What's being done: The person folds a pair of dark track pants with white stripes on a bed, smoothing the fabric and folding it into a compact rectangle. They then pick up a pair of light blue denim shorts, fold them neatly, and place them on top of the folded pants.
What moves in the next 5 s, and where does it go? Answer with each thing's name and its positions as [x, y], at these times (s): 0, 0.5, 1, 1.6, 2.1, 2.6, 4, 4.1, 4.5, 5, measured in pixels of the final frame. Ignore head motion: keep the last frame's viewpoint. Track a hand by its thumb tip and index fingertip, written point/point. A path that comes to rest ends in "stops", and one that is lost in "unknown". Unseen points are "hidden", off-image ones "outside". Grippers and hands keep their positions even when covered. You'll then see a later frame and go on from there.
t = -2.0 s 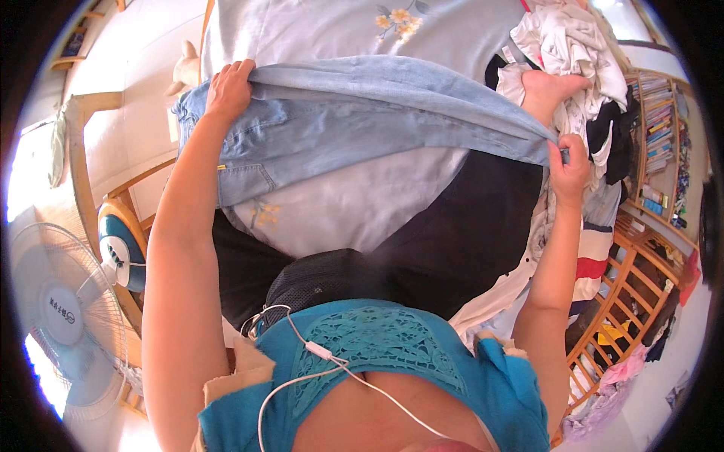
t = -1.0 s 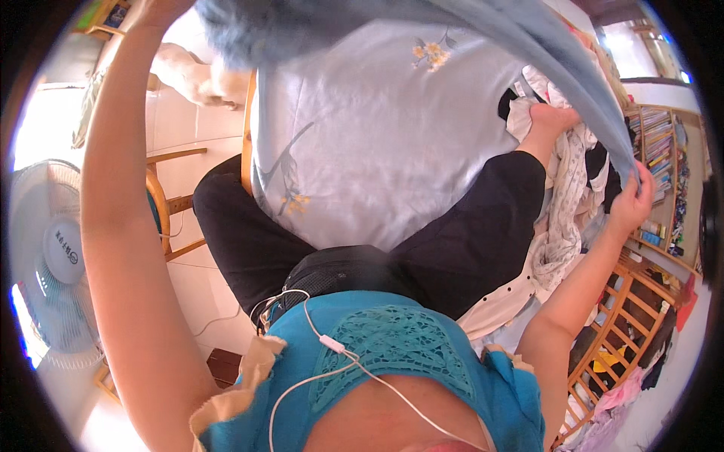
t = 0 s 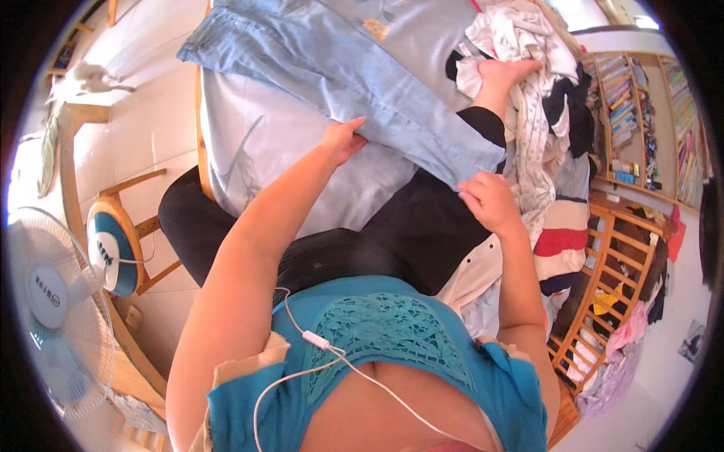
light blue jeans: [334, 73] [340, 80] [332, 82] [336, 78] [330, 94] [328, 99] [315, 103] [320, 100] [319, 98] [332, 95]
left hand: [362, 118]/[360, 121] [365, 135]/[362, 134] [371, 138]/[367, 138] [282, 75]/[284, 83] [263, 108]/[260, 109] [306, 125]/[303, 109] [293, 111]/[274, 69] [295, 114]/[275, 71] unknown
right hand: [466, 196]/[466, 190] [486, 138]/[497, 137] [494, 146]/[505, 146] [502, 165]/[503, 151] [507, 173]/[509, 161] [505, 175]/[506, 161] [335, 74]/[339, 47] [354, 67]/[361, 42] [359, 114]/[356, 86] [427, 178]/[425, 165]

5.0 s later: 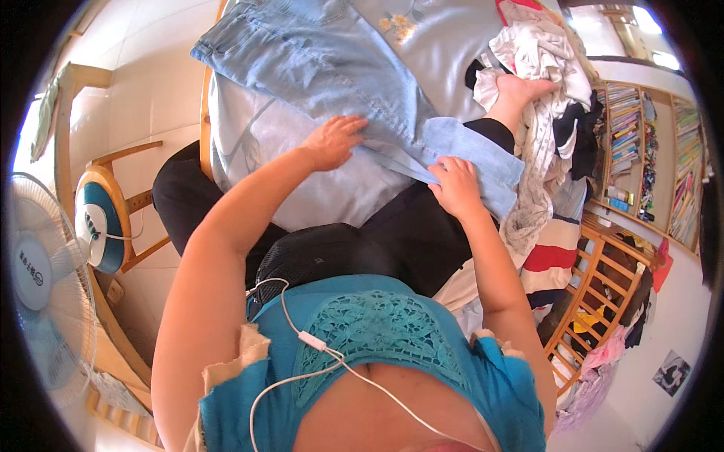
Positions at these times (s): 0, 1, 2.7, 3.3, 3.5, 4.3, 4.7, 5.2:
light blue jeans: [345, 85] [345, 88] [343, 80] [340, 76] [335, 78] [339, 81] [368, 87] [391, 101]
left hand: [345, 147]/[359, 132] [370, 170]/[390, 146] [364, 100]/[365, 108] [354, 106]/[350, 97] [361, 126]/[368, 95] [244, 64]/[235, 71] [326, 47]/[321, 32] [397, 165]/[413, 141]
right hand: [431, 181]/[431, 168] [497, 167]/[500, 166] [447, 126]/[451, 138] [441, 119]/[460, 108] [400, 120]/[415, 100] [432, 140]/[431, 144] [429, 135]/[429, 136] [456, 130]/[430, 122]

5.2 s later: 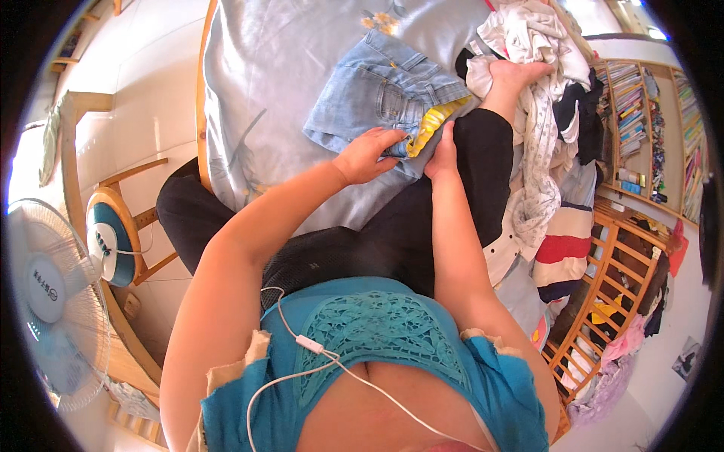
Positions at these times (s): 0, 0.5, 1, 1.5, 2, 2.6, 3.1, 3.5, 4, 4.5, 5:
light blue jeans: [382, 99] [380, 103] [388, 54] [334, 98] [331, 92] [326, 100] [326, 100] [326, 100] [327, 102] [328, 101] [323, 81]
left hand: [392, 163]/[406, 138] [387, 185]/[405, 167] [358, 107]/[388, 50] [281, 155]/[293, 132] [286, 127]/[299, 118] [293, 75]/[300, 54] [308, 99]/[299, 71] [304, 96]/[294, 68] [279, 118]/[278, 126] [278, 116]/[281, 123] [257, 86]/[279, 93]
right hand: [453, 122]/[427, 117] [412, 132]/[412, 129] [413, 51]/[406, 40] [343, 176]/[339, 167] [370, 132]/[365, 114] [362, 72]/[360, 56] [327, 114]/[332, 84] [343, 149]/[343, 119] [319, 169]/[316, 132] [323, 151]/[315, 125] [328, 117]/[324, 97]

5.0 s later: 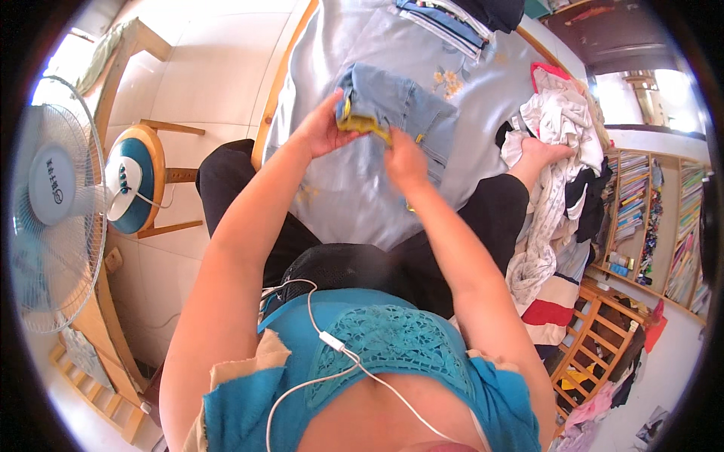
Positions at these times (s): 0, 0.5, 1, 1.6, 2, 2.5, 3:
light blue jeans: [402, 115] [412, 46] [409, 83] [525, 105] [577, 3] [509, 6] [503, 11]
left hand: [345, 97]/[358, 110] [284, 95]/[298, 99] [325, 126]/[330, 131] [338, 146]/[340, 143] [345, 153]/[349, 133] stops
right hand: [390, 147]/[391, 129] [479, 58]/[471, 49] [438, 103]/[428, 110] [563, 80]/[563, 79] outside [476, 1]/outside [477, 132]/[486, 112]

